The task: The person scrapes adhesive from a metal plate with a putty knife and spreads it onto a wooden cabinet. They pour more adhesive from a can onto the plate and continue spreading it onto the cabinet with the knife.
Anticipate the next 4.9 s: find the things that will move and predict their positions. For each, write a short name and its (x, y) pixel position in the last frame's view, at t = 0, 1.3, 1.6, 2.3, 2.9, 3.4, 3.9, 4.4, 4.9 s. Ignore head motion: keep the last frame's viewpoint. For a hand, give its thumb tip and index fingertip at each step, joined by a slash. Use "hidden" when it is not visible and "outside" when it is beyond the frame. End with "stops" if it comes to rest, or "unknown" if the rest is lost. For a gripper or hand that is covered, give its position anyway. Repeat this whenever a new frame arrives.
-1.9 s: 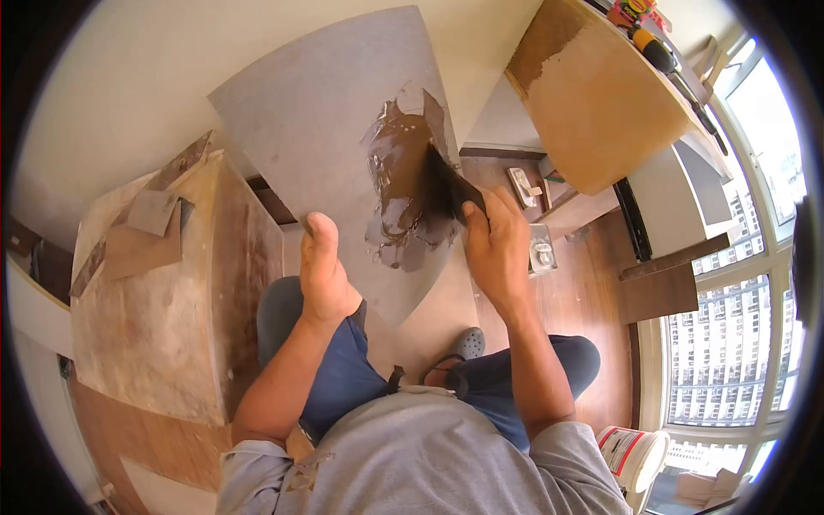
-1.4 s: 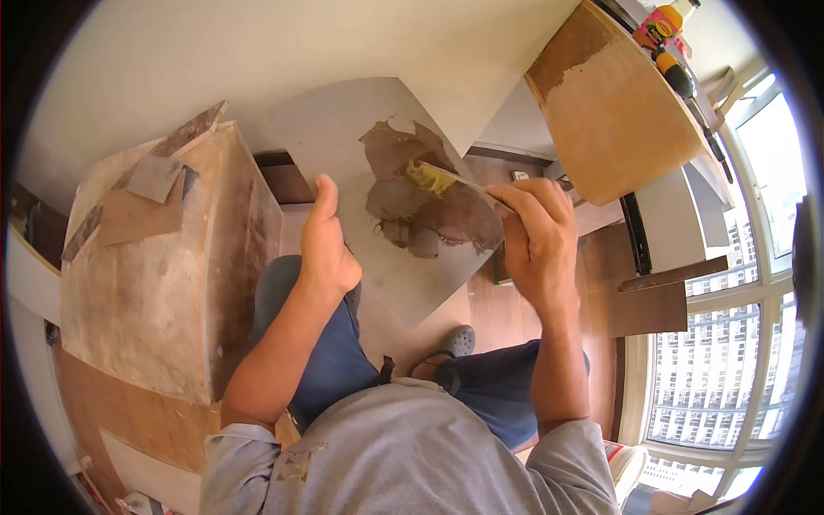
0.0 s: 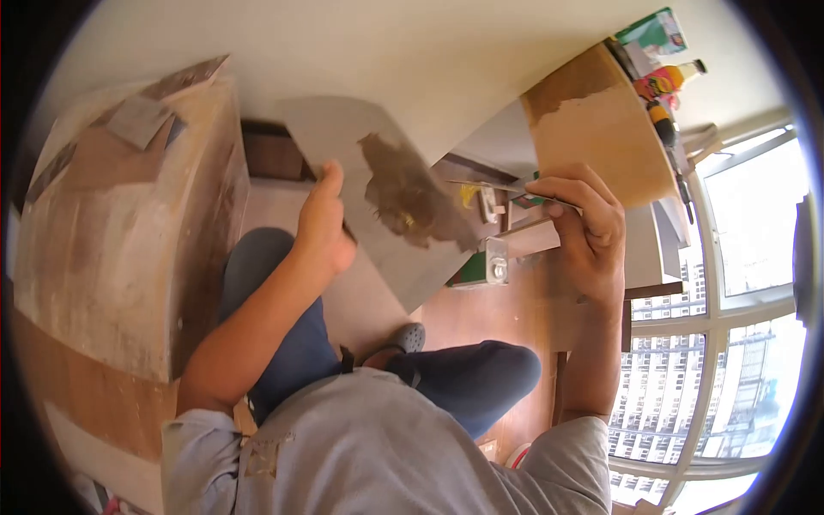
large grey plate with adhesive: (384, 196) (369, 186) (388, 190) (392, 184) (390, 183) (385, 186) stops
dark flat putty scraper: (509, 191) (559, 152) (621, 128) (601, 147) (593, 126) (562, 144) (577, 183) (559, 172) (579, 212)
right hand: (553, 198)/(538, 180) (585, 165)/(579, 151) (655, 153)/(648, 134) (604, 156)/(603, 155) (579, 131)/(581, 132) (564, 151)/(563, 150) (571, 193)/(573, 188) (551, 187)/(553, 187) (577, 243)/(573, 223)

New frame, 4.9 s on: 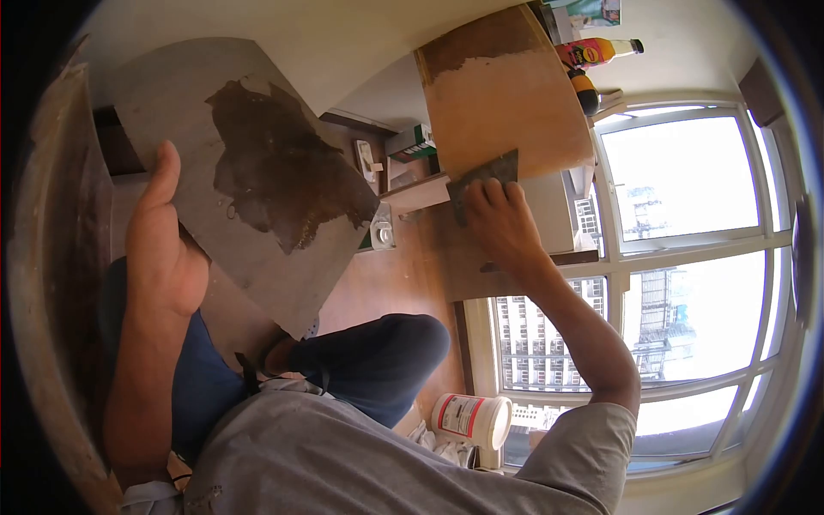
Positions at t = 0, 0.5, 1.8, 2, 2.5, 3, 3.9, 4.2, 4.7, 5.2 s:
dark flat putty scraper: (484, 180) (485, 151) (473, 192) (452, 201) (466, 206) (463, 202) (465, 194) (464, 205) (416, 232) (423, 214)
right hand: (482, 214)/(477, 193) (487, 176)/(477, 152) (460, 212)/(479, 187) (445, 222)/(461, 193) (459, 216)/(468, 205) (453, 202)/(465, 196) (460, 206)/(460, 208) (464, 216)/(461, 219) (420, 242)/(420, 244) (431, 225)/(425, 218)

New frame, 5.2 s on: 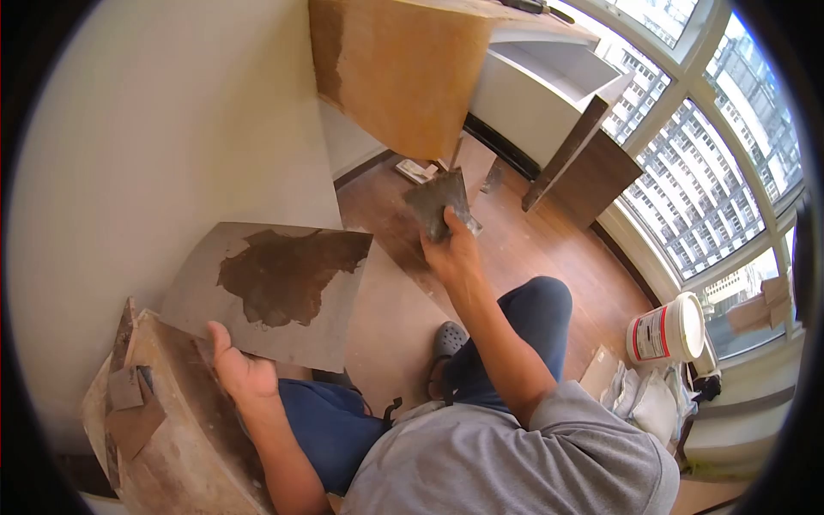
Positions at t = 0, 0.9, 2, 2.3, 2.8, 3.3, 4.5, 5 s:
large grey plate with adhesive: (270, 292) (248, 295) (250, 293) (242, 297) (244, 296) (245, 295) (206, 306) (216, 305)
dark flat putty scraper: (439, 202) (339, 9) (331, 34) outside (300, 17) (307, 12) (261, 206) (227, 265)
right hand: (451, 206)/(447, 202) (313, 3)/outside (336, 22)/(338, 29) outside (300, 2)/(305, 5) outside/(311, 1) (282, 200)/(274, 194) (263, 252)/(239, 252)

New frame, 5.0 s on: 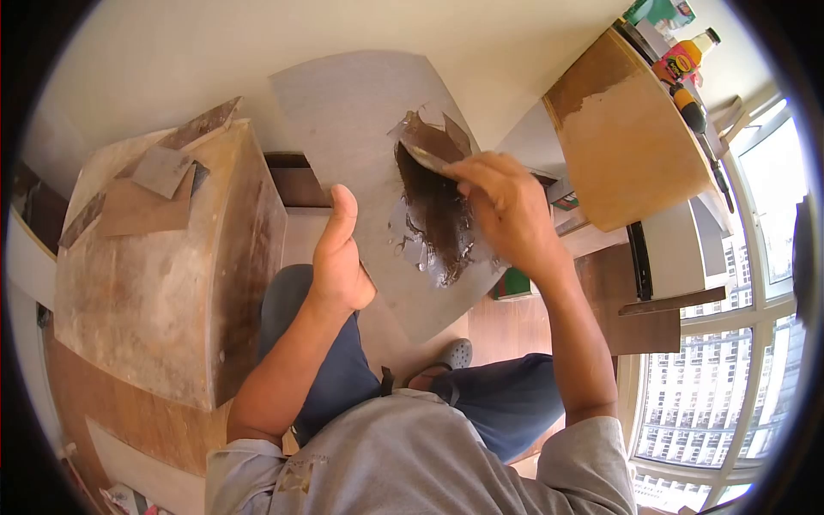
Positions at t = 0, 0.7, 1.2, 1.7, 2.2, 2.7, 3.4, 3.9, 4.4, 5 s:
large grey plate with adhesive: (393, 187) (411, 216) (397, 199) (389, 214) (403, 224) (397, 212) (379, 204) stops
dark flat putty scraper: (433, 165) (507, 165) (448, 173) (446, 244) (563, 109) (558, 72) (535, 94) (528, 92) stops
left hand: (335, 178)/(397, 162) (347, 177)/(395, 172) (337, 176)/(388, 167) (338, 181)/(383, 174) (350, 186)/(378, 184) (336, 184)/(368, 180) (328, 180)/(366, 176) (328, 183)/(366, 175) unknown
right hand: (477, 187)/(458, 166) (539, 179)/(520, 159) (483, 174)/(470, 162) (495, 240)/(469, 230) (591, 123)/(580, 110) (579, 63)/(575, 67) (543, 87)/(548, 91) (536, 81)/(540, 86) (534, 84)/(536, 86) (534, 89)/(535, 92)

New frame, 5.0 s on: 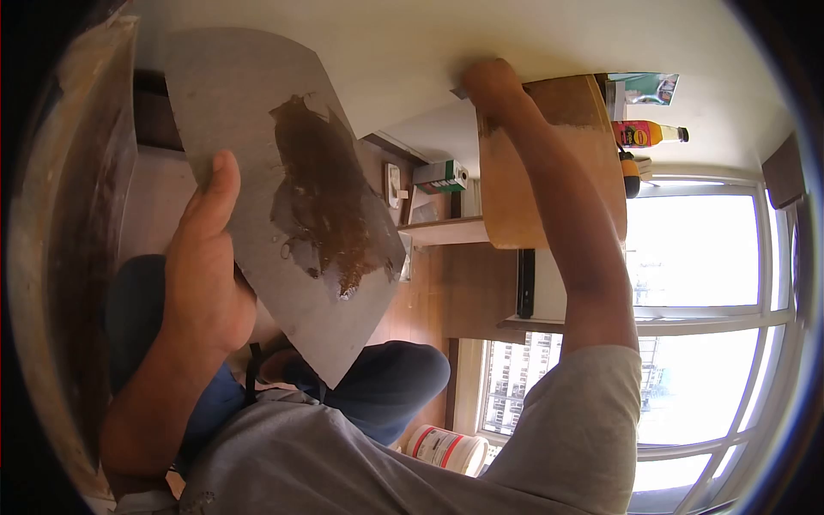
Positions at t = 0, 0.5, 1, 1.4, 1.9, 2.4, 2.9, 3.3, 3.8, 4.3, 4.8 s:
dark flat putty scraper: (465, 90) (470, 90) (470, 104) (475, 151) (514, 84) (518, 100) (551, 108) (540, 84) (541, 122) (582, 102) (568, 98)
left hand: (223, 145)/(274, 139) (217, 146)/(264, 137) (223, 146)/(269, 139) (214, 148)/(262, 144) (222, 142)/(271, 142) (231, 146)/(275, 144) (205, 146)/(255, 140) (223, 145)/(269, 144) (227, 149)/(272, 145) (223, 142)/(271, 141) (241, 145)/(281, 146)
right hand: (480, 88)/(479, 91) (485, 83)/(487, 87) (480, 100)/(484, 105) (487, 133)/(490, 138) (530, 74)/(532, 78) (528, 94)/(528, 99) (547, 93)/(544, 95) (545, 81)/(547, 85) (552, 111)/(547, 114) (597, 91)/(589, 92) (575, 93)/(576, 97)

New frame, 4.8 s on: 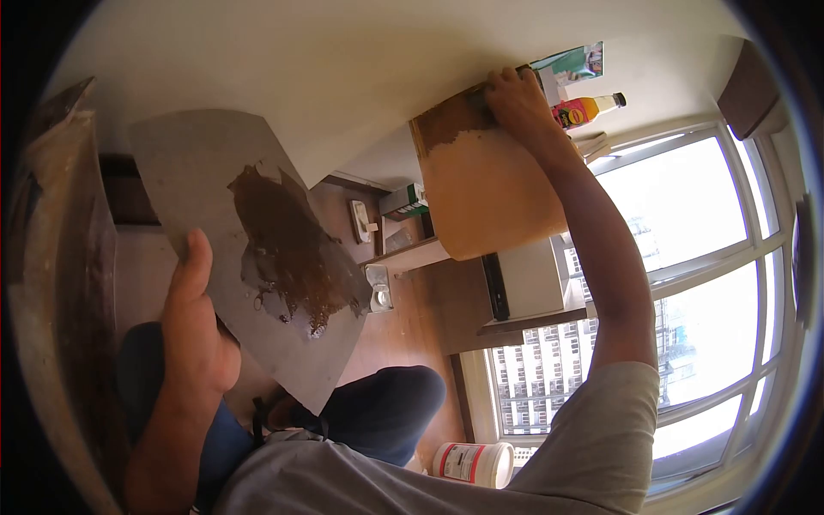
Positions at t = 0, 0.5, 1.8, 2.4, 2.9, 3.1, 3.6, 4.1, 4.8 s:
dark flat putty scraper: (492, 100) (499, 111) (529, 99) (500, 91) (521, 109) (503, 98) (500, 105) (518, 139) (503, 219)
right hand: (498, 94)/(500, 96) (509, 100)/(502, 98) (537, 96)/(523, 96) (509, 85)/(506, 86) (534, 118)/(521, 110) (513, 93)/(506, 89) (514, 95)/(510, 93) (536, 146)/(530, 140) (507, 232)/(505, 219)

